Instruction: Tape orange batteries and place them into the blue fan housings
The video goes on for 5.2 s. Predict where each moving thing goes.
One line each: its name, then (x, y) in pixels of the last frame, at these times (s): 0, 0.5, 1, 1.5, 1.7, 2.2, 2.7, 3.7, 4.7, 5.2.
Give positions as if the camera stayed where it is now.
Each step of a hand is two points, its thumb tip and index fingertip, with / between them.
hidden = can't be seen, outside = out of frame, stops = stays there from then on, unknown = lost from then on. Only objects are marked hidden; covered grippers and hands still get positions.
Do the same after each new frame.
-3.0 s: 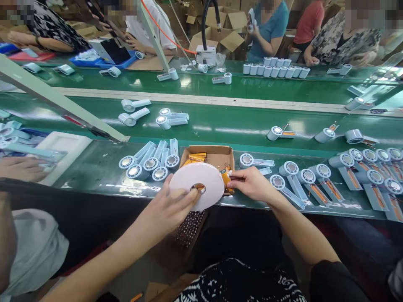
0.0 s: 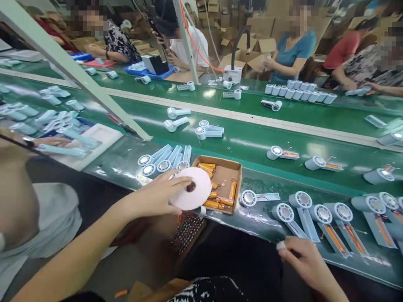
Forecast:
white foam tape roll: (190, 188) (172, 195) (173, 190) (186, 197) (189, 200) (194, 202) (193, 201) (193, 199) (160, 188) (185, 197)
orange battery: hidden hidden hidden hidden hidden hidden hidden hidden (203, 187) (225, 187)
left hand: (188, 202)/(198, 185) (176, 211)/(176, 199) (184, 212)/(179, 192) (192, 217)/(190, 202) (192, 218)/(192, 206) (193, 222)/(196, 209) (193, 222)/(195, 207) (196, 221)/(196, 204) (167, 205)/(164, 194) (175, 212)/(189, 201)
right hand: (277, 245)/(286, 260) (189, 257)/(201, 268) (199, 192)/(201, 187) (203, 205)/(201, 205) (207, 208)/(206, 211) (219, 206)/(219, 218) (219, 211)/(216, 215) (220, 217)/(218, 225) (202, 198)/(205, 195) (221, 196)/(223, 179)

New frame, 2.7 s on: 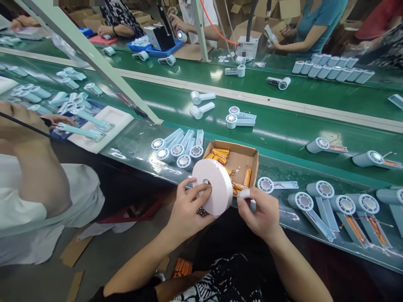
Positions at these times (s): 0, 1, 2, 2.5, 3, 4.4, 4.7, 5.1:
white foam tape roll: (212, 187) (212, 185) (180, 172) (203, 182) (222, 191) (219, 179) stops
light blue fan housing: (239, 122) (239, 122) (239, 122) (239, 122) (239, 122) hidden (278, 140) (284, 143)
orange battery: hidden hidden (217, 175) (247, 178) (253, 191) hidden (307, 142) (291, 144)
left hand: (210, 206)/(213, 193) (213, 206)/(213, 189) (185, 189)/(182, 178) (192, 196)/(206, 186) (207, 198)/(226, 196) unknown
right hand: (241, 198)/(238, 202) (242, 204)/(241, 212) (218, 184)/(220, 181) (243, 184)/(242, 166) (257, 192)/(248, 191) unknown

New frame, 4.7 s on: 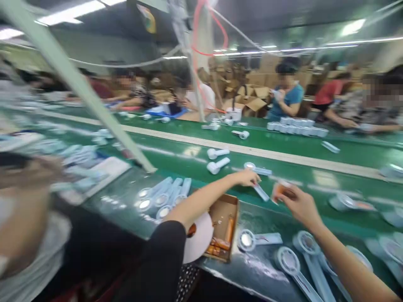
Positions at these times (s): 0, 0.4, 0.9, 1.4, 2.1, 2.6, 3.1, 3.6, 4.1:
white foam tape roll: (196, 235) (196, 235) (196, 235) (192, 233) (161, 228) (173, 236) (198, 246) (206, 253) (218, 252)
light blue fan housing: (258, 189) (262, 193) (271, 194) (280, 196) (277, 209) stops
orange battery: (279, 193) (267, 194) hidden hidden (281, 218) stops
orange battery: hidden hidden hidden hidden hidden (201, 225) (234, 239) (234, 243) (264, 254)
left hand: (246, 187)/(248, 181) (265, 193)/(263, 190) unknown
right hand: (266, 192)/(269, 185) (275, 202)/(277, 196) (267, 189)/(268, 193) (282, 199)/(281, 196) outside (208, 227)/(204, 220) (233, 250)/(238, 237) (233, 254)/(237, 235) (256, 254)/(269, 243)

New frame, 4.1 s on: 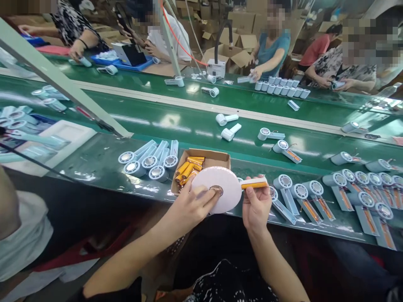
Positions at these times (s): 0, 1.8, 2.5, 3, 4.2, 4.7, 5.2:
white foam tape roll: (216, 190) (191, 167) (191, 167) (191, 167) (171, 175) (172, 183) (186, 186)
light blue fan housing: (271, 134) (278, 145) (283, 148) stops
orange battery: (254, 184) (307, 142) (287, 147) hidden (293, 151) stops
orange battery: hidden hidden hidden hidden (221, 179) (216, 175) (211, 172)
left hand: (208, 197)/(221, 190) (266, 149)/(270, 147) (272, 149)/(275, 147) (274, 149)/(286, 140) (169, 190)/(169, 180) (172, 198)/(170, 187) (174, 200)/(183, 189)
right hand: (248, 185)/(257, 177) (297, 151)/(299, 145) (283, 152)/(280, 150) (287, 144)/(288, 143) (188, 246)/(197, 250) (222, 175)/(221, 171) (213, 179)/(209, 167)

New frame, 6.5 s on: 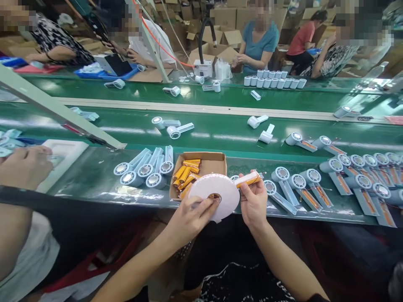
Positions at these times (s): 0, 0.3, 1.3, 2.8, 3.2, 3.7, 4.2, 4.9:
white foam tape roll: (213, 197) (244, 232) (213, 173) (213, 173) (211, 168) (195, 167) (167, 185) (183, 187)
light blue fan housing: (266, 134) (266, 134) (288, 139) (272, 136) (277, 140) (281, 146) stops
orange battery: (247, 180) (287, 146) hidden hidden hidden (290, 151) stops
left hand: (207, 210)/(219, 199) (222, 220)/(238, 219) (272, 145)/(274, 143) (261, 144)/(264, 140) (201, 186)/(212, 168) (191, 184)/(198, 171) (175, 203)/(167, 188) (181, 206)/(182, 191)
right hand: (241, 183)/(249, 173) (278, 150)/(286, 142) unknown

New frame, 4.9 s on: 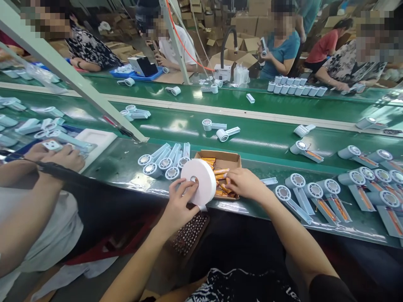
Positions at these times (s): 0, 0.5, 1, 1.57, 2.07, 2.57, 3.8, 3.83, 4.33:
white foam tape roll: (198, 182) (198, 185) (201, 183) (208, 187) (223, 188) (225, 172) (220, 169) stops
light blue fan housing: (303, 130) (303, 130) (303, 130) (303, 130) (303, 130) (303, 130) (320, 139) (316, 142) (301, 152)
orange battery: hidden hidden hidden (239, 176) (254, 172) (336, 159) (372, 232) (375, 226) (315, 149)
left hand: (196, 200)/(199, 186) (197, 203)/(199, 188) (201, 201)/(203, 187) (200, 200)/(212, 191) (219, 202)/(231, 193) (227, 188)/(237, 177) (294, 143)/(303, 144) (291, 144)/(299, 146) (295, 155)/(293, 153)
right hand: (227, 184)/(227, 182) (223, 182)/(223, 182) (228, 164)/(222, 156) (238, 182)/(233, 177) (253, 175)/(250, 168) (332, 159)/(338, 150) (382, 233)/(377, 225) (383, 225)/(380, 218) (312, 151)/(312, 146)

